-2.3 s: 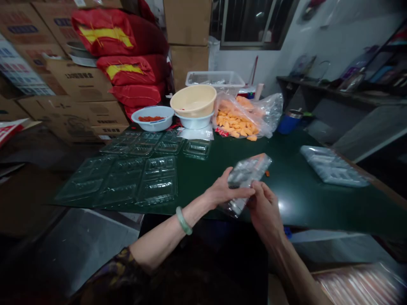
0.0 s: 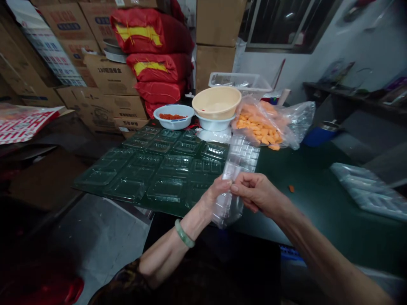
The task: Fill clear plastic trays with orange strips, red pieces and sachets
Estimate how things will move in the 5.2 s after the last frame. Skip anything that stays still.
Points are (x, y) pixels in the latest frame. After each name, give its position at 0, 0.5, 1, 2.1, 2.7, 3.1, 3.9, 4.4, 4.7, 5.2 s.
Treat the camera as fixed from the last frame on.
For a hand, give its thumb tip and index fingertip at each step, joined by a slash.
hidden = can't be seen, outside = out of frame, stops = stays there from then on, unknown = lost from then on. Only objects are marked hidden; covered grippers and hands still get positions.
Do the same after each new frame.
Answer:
stack of clear plastic trays: (235, 180) (204, 162) (226, 166) (201, 178) (268, 199) (272, 195) (234, 174) (221, 165) (210, 169) (214, 169)
clear plastic tray: hidden (253, 157) (244, 158) (245, 154) stops
clear plastic tray: hidden hidden hidden (240, 203) (252, 203) stops
clear plastic tray: hidden hidden hidden hidden hidden hidden (279, 161) (275, 162) (268, 165) (280, 165)
left hand: (231, 182)/(245, 177) (191, 157)/(209, 146) (223, 164)/(226, 154) (190, 182)/(206, 161) (272, 205)/(275, 191) (283, 204)/(278, 181) (231, 167)/(238, 159) (217, 165)/(225, 153) (205, 168)/(216, 154) (205, 170)/(218, 157)
right hand: (230, 186)/(241, 193) (275, 157)/(281, 161) (258, 146)/(265, 152) (262, 207)/(272, 212) unknown

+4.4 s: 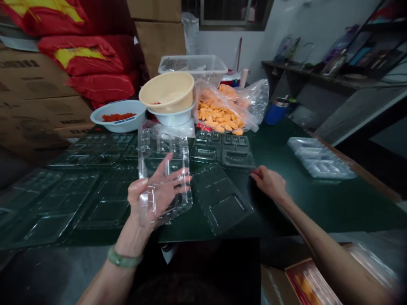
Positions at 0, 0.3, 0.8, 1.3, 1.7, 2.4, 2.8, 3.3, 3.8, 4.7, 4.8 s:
stack of clear plastic trays: (165, 174) (149, 183) (157, 181) (158, 175) (177, 176) (236, 198) (241, 206) (236, 188) (254, 195) (281, 207) (281, 207)
clear plastic tray: (237, 151) (227, 156) (240, 154) (227, 144) (246, 156) hidden hidden (242, 151) stops
clear plastic tray: hidden hidden hidden hidden hidden hidden hidden hidden outside (275, 142) (271, 146)
left hand: (145, 181)/(172, 156) (124, 192)/(158, 161) (133, 191)/(163, 163) (137, 181)/(165, 157) (161, 179)/(185, 156) (228, 190)/(250, 187) (225, 197)/(252, 185) (247, 189)/(245, 165) unknown
right hand: (254, 174)/(258, 177) (232, 177)/(234, 182) (212, 160)/(221, 155) (232, 154)/(228, 154) (272, 180)/(254, 171) (234, 202)/(240, 208) (242, 208)/(246, 217) (351, 215)/(350, 227) outside (287, 144)/(286, 145) (296, 154)/(301, 147)

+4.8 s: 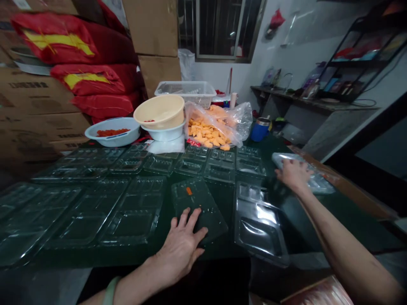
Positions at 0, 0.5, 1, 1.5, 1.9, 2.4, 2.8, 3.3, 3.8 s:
stack of clear plastic trays: (259, 220) (259, 220) (259, 220) (267, 220) (269, 208) hidden hidden hidden hidden
clear plastic tray: (193, 161) (193, 161) (200, 161) (206, 162) stops
clear plastic tray: (198, 210) (205, 213) (205, 213) (205, 217) (223, 217) (177, 236) hidden hidden hidden
clear plastic tray: (14, 202) (14, 202) (14, 202) (14, 202) (14, 202) (14, 202) outside (49, 227) (24, 222)
clear plastic tray: (35, 220) (35, 220) (35, 220) (35, 220) (35, 220) (35, 220) (35, 220) (35, 220) (126, 211)
clear plastic tray: (91, 212) (91, 212) (91, 212) (91, 212) (91, 212) (91, 212) (91, 212) (161, 211) (156, 202)
clear plastic tray: (137, 210) (137, 210) (137, 210) (137, 210) (137, 210) (137, 210) (143, 213) (179, 201) (179, 201)
left hand: (197, 250)/(206, 232) (192, 211)/(194, 190) (197, 181)/(195, 179) (193, 265)/(200, 221) (220, 258)/(217, 235) (90, 217)/(86, 199) outside (52, 208)/(28, 211) (64, 237)/(46, 223)
right hand: (277, 168)/(281, 162) (244, 176)/(243, 165) (237, 185)/(236, 180) (253, 240)/(258, 216) (276, 238)/(270, 227) unknown

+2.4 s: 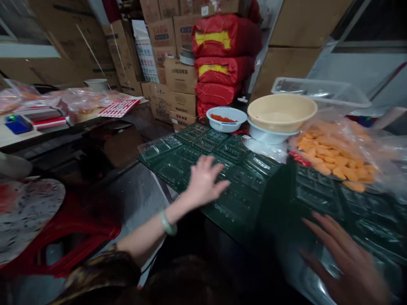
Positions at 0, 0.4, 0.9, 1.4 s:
clear plastic tray: (159, 148) (160, 150) (182, 168) (182, 159)
clear plastic tray: (178, 165) (178, 165) (178, 165) (228, 188)
clear plastic tray: (207, 182) (207, 182) (260, 209) (268, 201)
clear plastic tray: (240, 195) (242, 199) (302, 220) (302, 220)
left hand: (226, 183)/(222, 167) (167, 146)/(161, 143) (189, 158)/(175, 152) (197, 182)/(188, 166)

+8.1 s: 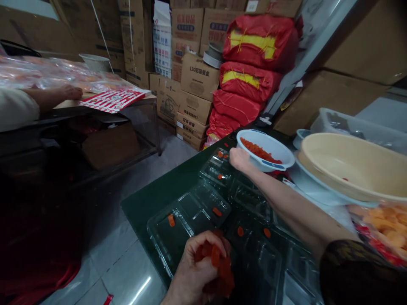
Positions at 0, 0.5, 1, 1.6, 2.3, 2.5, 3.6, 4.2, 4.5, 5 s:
handful of red pieces: (215, 264) (211, 262) (203, 265) (198, 299) outside outside outside outside outside outside
small bunch of red pieces: hidden (246, 141) (236, 147) (223, 155) (206, 189) (214, 179) (218, 207) (216, 210) (252, 266) (260, 246)
left hand: (229, 260)/(223, 259) (224, 260)/(219, 256) (212, 261)/(208, 254) (210, 294)/(206, 282) outside outside outside outside outside outside
right hand: (233, 157)/(231, 154) (247, 142)/(248, 142) unknown

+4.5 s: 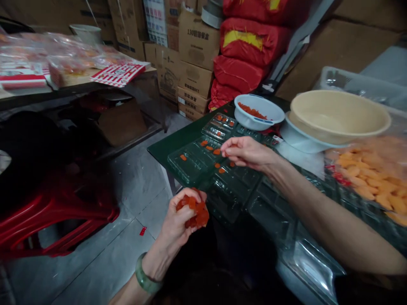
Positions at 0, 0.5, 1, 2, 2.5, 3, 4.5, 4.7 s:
handful of red pieces: (193, 211) (203, 215) (208, 215) (215, 221) (219, 217) (214, 215) (186, 210) (199, 214)
small bunch of red pieces: (231, 162) (241, 162) hidden hidden hidden hidden hidden hidden
red-orange piece: (183, 158) (183, 158) (183, 158) (183, 158) (183, 158) (183, 158) hidden (261, 164)
left hand: (202, 209)/(199, 203) (212, 212)/(209, 206) (215, 214)/(212, 206) (223, 219)/(220, 213) (226, 214)/(222, 209) (222, 213)/(218, 206) (193, 206)/(189, 202) (207, 211)/(202, 205)
right hand: (224, 154)/(223, 151) (235, 165)/(233, 166) (224, 167)/(225, 169) (260, 173)/(255, 170) (255, 177)/(251, 173) (252, 165)/(252, 166) (195, 156)/(193, 157) (260, 168)/(261, 171)

